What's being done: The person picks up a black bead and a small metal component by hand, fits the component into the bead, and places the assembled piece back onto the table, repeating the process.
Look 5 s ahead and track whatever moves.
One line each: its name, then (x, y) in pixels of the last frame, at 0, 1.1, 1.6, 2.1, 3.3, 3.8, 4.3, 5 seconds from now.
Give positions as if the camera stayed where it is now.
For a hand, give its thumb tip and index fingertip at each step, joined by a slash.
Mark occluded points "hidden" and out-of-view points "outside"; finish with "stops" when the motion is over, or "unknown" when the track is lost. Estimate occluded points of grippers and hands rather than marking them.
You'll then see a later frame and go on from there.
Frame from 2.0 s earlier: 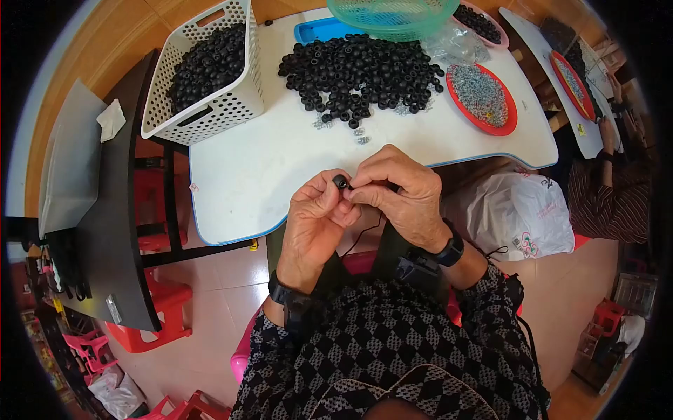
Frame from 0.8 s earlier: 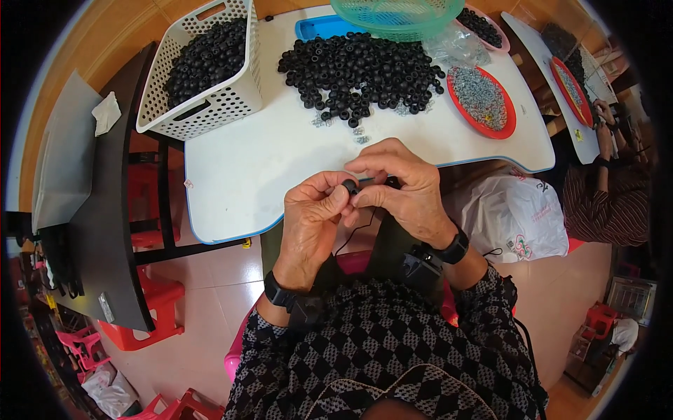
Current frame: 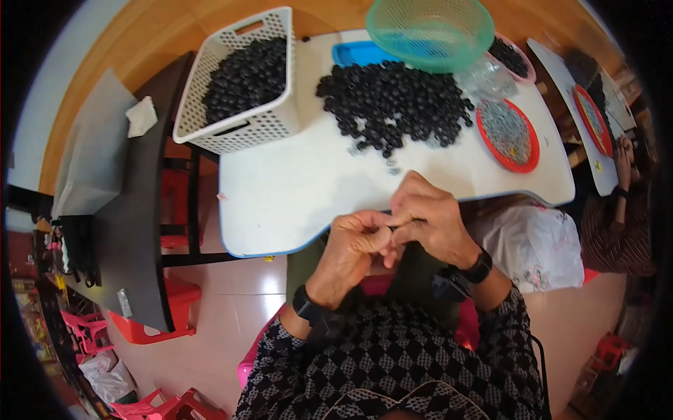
black bead: hidden hidden hidden (377, 133) (363, 178) (332, 172) (337, 177) (374, 196)
left hand: (386, 239)/(393, 233) (339, 152)/(340, 136) (375, 167)/(365, 156) (374, 148)/(373, 139) (354, 188)/(361, 183) (325, 180)/(334, 176) (329, 186)/(338, 181) (367, 205)/(373, 198)
right hand: (388, 247)/(390, 232) (408, 166)/(401, 156) (404, 153)/(403, 148) (409, 158)/(408, 151) (371, 191)/(370, 179) (365, 170)/(360, 163) (363, 176)/(360, 170) (386, 213)/(387, 208)

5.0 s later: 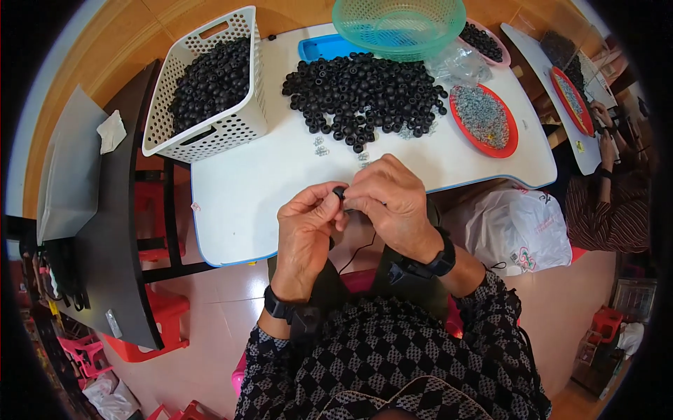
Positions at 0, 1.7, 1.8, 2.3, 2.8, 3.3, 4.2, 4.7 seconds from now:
black bead: (339, 192) (348, 149) (351, 147) (352, 145) (336, 142) (323, 147) stops
left hand: (331, 204)/(338, 194) (338, 157)/(347, 160) (341, 156)/(349, 160) (340, 152)/(352, 155) (324, 149)/(338, 153) (310, 157)/(325, 154) stops
right hand: (352, 211)/(352, 207) (436, 98)/(429, 83) (433, 93)/(421, 77) (437, 89)/(419, 73) (381, 76)/(359, 57) (328, 72)/(320, 65) (350, 77)/(337, 82) (333, 75)/(318, 77)

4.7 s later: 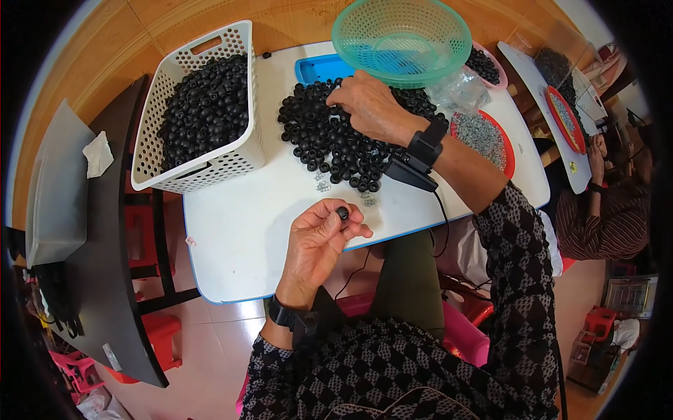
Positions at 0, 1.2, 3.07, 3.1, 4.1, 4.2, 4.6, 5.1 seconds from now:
black bead: (343, 213) (331, 214) (371, 275) (371, 277) (388, 293) (388, 295) (376, 289) (377, 289)
small black insert: hidden hidden (394, 280) (394, 284) (402, 290) (400, 288) (395, 296) (388, 296)
left hand: (331, 223)/(343, 220) (318, 224)/(334, 218) (357, 288)/(370, 283) (358, 291)/(371, 285) (376, 308)/(387, 296) (376, 310)/(388, 298) (362, 305)/(374, 293) (367, 304)/(376, 290)
right hand: (346, 120)/(330, 122) (323, 132)/(300, 137) (395, 296)/(390, 282) (396, 298)/(391, 285) (402, 301)/(400, 290) (403, 299)/(400, 288) (397, 305)/(395, 297) (393, 302)/(391, 297)

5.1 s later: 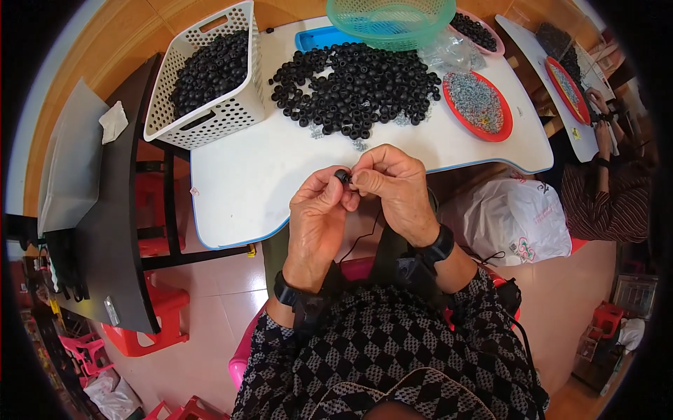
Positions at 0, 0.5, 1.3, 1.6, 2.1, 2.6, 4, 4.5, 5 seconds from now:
left hand: (331, 189)/(342, 180) (331, 187)/(340, 181) (320, 186)/(332, 184) (324, 185)/(334, 185) (327, 186)/(336, 183) (324, 186)/(331, 187) (190, 68)/(187, 68) (248, 94)/(238, 79) (350, 140)/(347, 132)
right hand: (355, 184)/(354, 181) (350, 189)/(353, 180) (344, 187)/(341, 180) (345, 184)/(344, 180) (342, 186)/(343, 183) (337, 192)/(321, 180) (377, 124)/(373, 116) (377, 130)/(371, 122) (379, 129)/(381, 118)

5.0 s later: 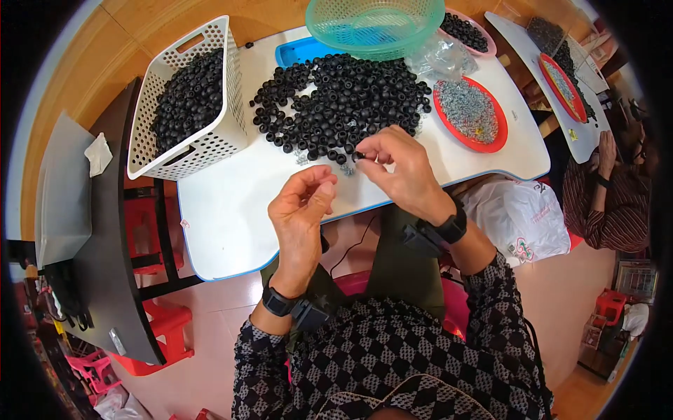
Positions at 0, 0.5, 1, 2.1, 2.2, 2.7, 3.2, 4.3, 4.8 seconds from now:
black bead: (359, 155) (337, 200) (323, 224) (319, 198) (321, 194) (342, 185) (350, 185) (347, 187) (325, 205)
left hand: (326, 195)/(323, 183) (323, 210)/(329, 199) (316, 234)/(325, 224) (305, 206)/(315, 213) (307, 204)/(318, 210) (325, 192)/(338, 201) (334, 193)/(346, 199) (330, 195)/(342, 202) (310, 212)/(326, 219)
right hand: (360, 175)/(361, 164) (341, 219)/(336, 204) (337, 243)/(324, 225) (411, 154)/(397, 138) (413, 154)/(395, 137) (446, 139)/(444, 128) (442, 148)/(439, 138) (435, 146)/(440, 143) (348, 227)/(345, 220)

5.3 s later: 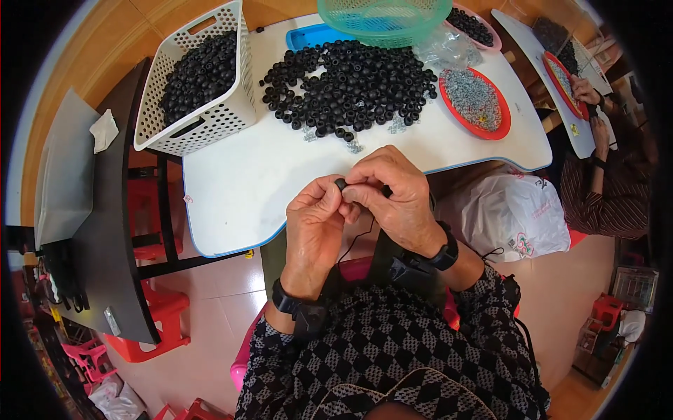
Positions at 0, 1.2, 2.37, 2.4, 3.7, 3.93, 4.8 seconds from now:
black bead: (341, 184) (267, 148) (249, 145) (249, 147) (298, 189) (296, 191) (317, 195)
left hand: (329, 194)/(341, 192) (253, 159)/(269, 162) (238, 157)/(251, 160) (238, 158)/(250, 161) (282, 200)/(297, 203) (282, 202)/(292, 210) (304, 204)/(316, 208)
right hand: (350, 201)/(349, 191) (293, 81)/(292, 77) (265, 86)/(260, 84) (262, 86)/(257, 84) (316, 209)/(309, 198) (310, 216)/(303, 204) (322, 220)/(306, 201)

